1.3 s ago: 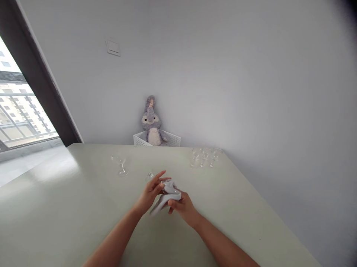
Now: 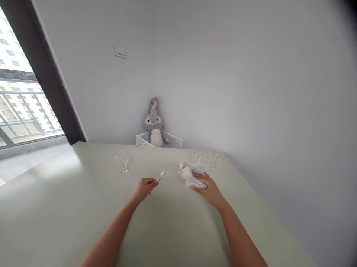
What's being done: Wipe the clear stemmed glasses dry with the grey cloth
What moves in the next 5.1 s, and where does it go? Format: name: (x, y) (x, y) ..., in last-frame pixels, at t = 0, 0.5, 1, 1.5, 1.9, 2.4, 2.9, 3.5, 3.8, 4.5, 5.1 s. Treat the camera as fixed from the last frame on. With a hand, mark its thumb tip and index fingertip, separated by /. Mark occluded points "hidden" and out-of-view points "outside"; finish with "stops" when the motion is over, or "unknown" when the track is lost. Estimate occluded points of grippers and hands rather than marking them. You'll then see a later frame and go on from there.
grey cloth: (191, 175) (187, 189) (174, 193) (172, 203) (176, 185) (164, 205) (162, 233) (162, 233) (162, 233) (161, 227) (180, 198)
clear stemmed glass: (163, 177) (183, 191) (175, 180) (164, 185) (164, 184) (155, 179) (178, 182) (200, 169) stops
clear stemmed glass: (123, 164) (123, 164) (123, 164) (123, 164) (123, 164) (123, 164) (123, 164) (123, 164) (123, 164) (122, 164) (162, 176)
left hand: (158, 181)/(156, 189) (175, 196)/(174, 199) (172, 190)/(168, 179) (170, 187)/(168, 179) (166, 183)/(162, 178) (163, 182)/(153, 173) (177, 196)/(168, 176) (171, 193)/(171, 183) (169, 189)/(168, 181) (116, 166)/(121, 165) (161, 172)/(159, 171)
right hand: (192, 186)/(188, 177) (191, 175)/(186, 182) (176, 189)/(173, 185) (170, 193)/(168, 196) (174, 196)/(170, 186) (168, 195)/(165, 206) (176, 188)/(174, 186) (197, 171)/(197, 172) (198, 173)/(200, 171) (165, 203)/(168, 208) (189, 182)/(190, 177)

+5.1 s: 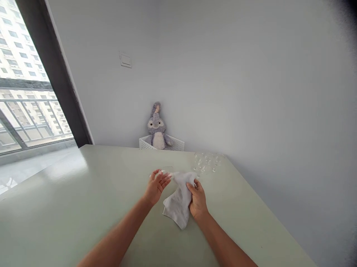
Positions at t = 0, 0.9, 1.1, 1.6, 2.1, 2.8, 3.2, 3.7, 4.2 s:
grey cloth: (180, 198) (167, 202) (169, 199) (169, 208) (172, 203) (183, 197) (190, 197) (178, 184) (186, 185)
clear stemmed glass: (162, 176) (167, 185) (167, 188) (165, 189) (169, 190) (179, 183) (181, 187) (175, 188) (183, 185)
left hand: (162, 173)/(161, 172) (168, 183)/(170, 175) (168, 184)/(173, 180) (164, 180)/(170, 181) (168, 184)/(174, 184) (166, 187)/(171, 183) (173, 196)/(175, 201) (174, 198)/(172, 204) (178, 196)/(178, 191)
right hand: (189, 183)/(190, 178) (169, 205)/(168, 189) (171, 199)/(169, 196) (169, 205)/(167, 200) (172, 200)/(171, 193) (184, 188)/(181, 185) (193, 193)/(189, 187) (176, 195)/(171, 189) (196, 179)/(186, 178)

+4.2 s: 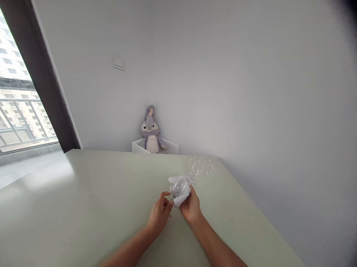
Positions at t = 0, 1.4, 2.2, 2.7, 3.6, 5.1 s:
grey cloth: (180, 191) (171, 199) (172, 234) (173, 237) (170, 235) (175, 196)
clear stemmed glass: (177, 191) (158, 195) (164, 202) (204, 175) stops
left hand: (172, 202)/(172, 197) (168, 203)/(162, 191) (170, 205)/(165, 190) (177, 223)/(180, 202) (167, 229)/(172, 209) (182, 211)/(180, 194)
right hand: (190, 184)/(180, 183) (162, 209)/(161, 198) (170, 204)/(167, 198) (200, 179)/(198, 179) (205, 185)/(204, 186) (187, 215)/(185, 221)

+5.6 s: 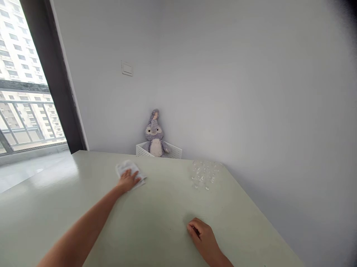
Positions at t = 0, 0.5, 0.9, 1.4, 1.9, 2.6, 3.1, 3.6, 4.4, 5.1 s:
grey cloth: (131, 174) (86, 194) (174, 237) (183, 238) (183, 236) (173, 252) stops
clear stemmed glass: (196, 178) (196, 178) (196, 178) (198, 180) (170, 182) (170, 182) (164, 187) (145, 185) (115, 183) (104, 190)
clear stemmed glass: (208, 180) (208, 180) (208, 180) (208, 180) (208, 180) (208, 180) (208, 180) (208, 180) (207, 181) (176, 182)
clear stemmed glass: (195, 170) (195, 170) (195, 170) (195, 170) (195, 171) (177, 172) (162, 175) (142, 175) (112, 174) (111, 176)
clear stemmed glass: (204, 171) (204, 171) (204, 171) (204, 171) (204, 171) (204, 171) (204, 171) (204, 171) (205, 173) (176, 172)
left hand: (139, 179)/(136, 173) (116, 193)/(114, 195) (180, 263)/(177, 244) (183, 248)/(191, 232) (183, 250)/(193, 239) (164, 201)/(162, 193) (167, 192)/(169, 186) unknown
right hand: (190, 226)/(190, 234) (185, 230)/(185, 238) (192, 219)/(189, 228) (195, 185)/(196, 180) (190, 185)/(195, 176) (176, 183)/(179, 173) (166, 188)/(163, 182) (186, 202)/(182, 200) (202, 183)/(202, 178) (173, 185)/(172, 178)

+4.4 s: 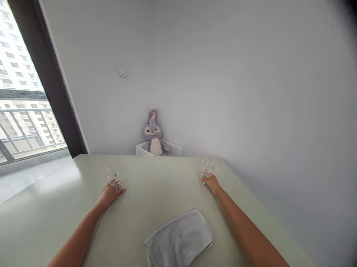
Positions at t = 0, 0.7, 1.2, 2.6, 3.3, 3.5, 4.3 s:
clear stemmed glass: (117, 182) (106, 186) stops
clear stemmed glass: (207, 176) (177, 178) (120, 182) stops
clear stemmed glass: (204, 168) (176, 169) (149, 172) (130, 173) (127, 174) stops
clear stemmed glass: (214, 167) (214, 167) (214, 167) (206, 170) (176, 181) (166, 187) hidden
left hand: (123, 188)/(120, 182) (134, 208)/(136, 195) (169, 192)/(169, 178) (144, 174)/(138, 166) (141, 174)/(137, 168) (146, 176)/(147, 172) unknown
right hand: (202, 178)/(202, 173) (174, 182)/(172, 175) (173, 185)/(170, 179) (202, 173)/(204, 171) (173, 191)/(172, 187) (164, 199)/(163, 194) (170, 212)/(164, 210)

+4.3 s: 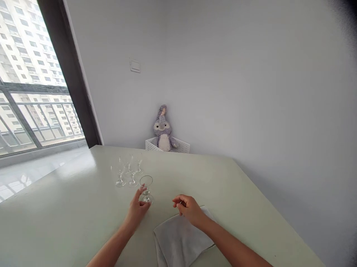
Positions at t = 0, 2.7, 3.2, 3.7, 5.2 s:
grey cloth: (182, 239) (224, 179) (176, 190) (203, 231) (218, 216)
clear stemmed glass: hidden (125, 182) (125, 182) (125, 182) (134, 184)
right hand: (178, 206)/(172, 203) (218, 180)/(218, 174) (171, 196)/(169, 185) (207, 261)/(198, 234) (210, 202)/(208, 205)

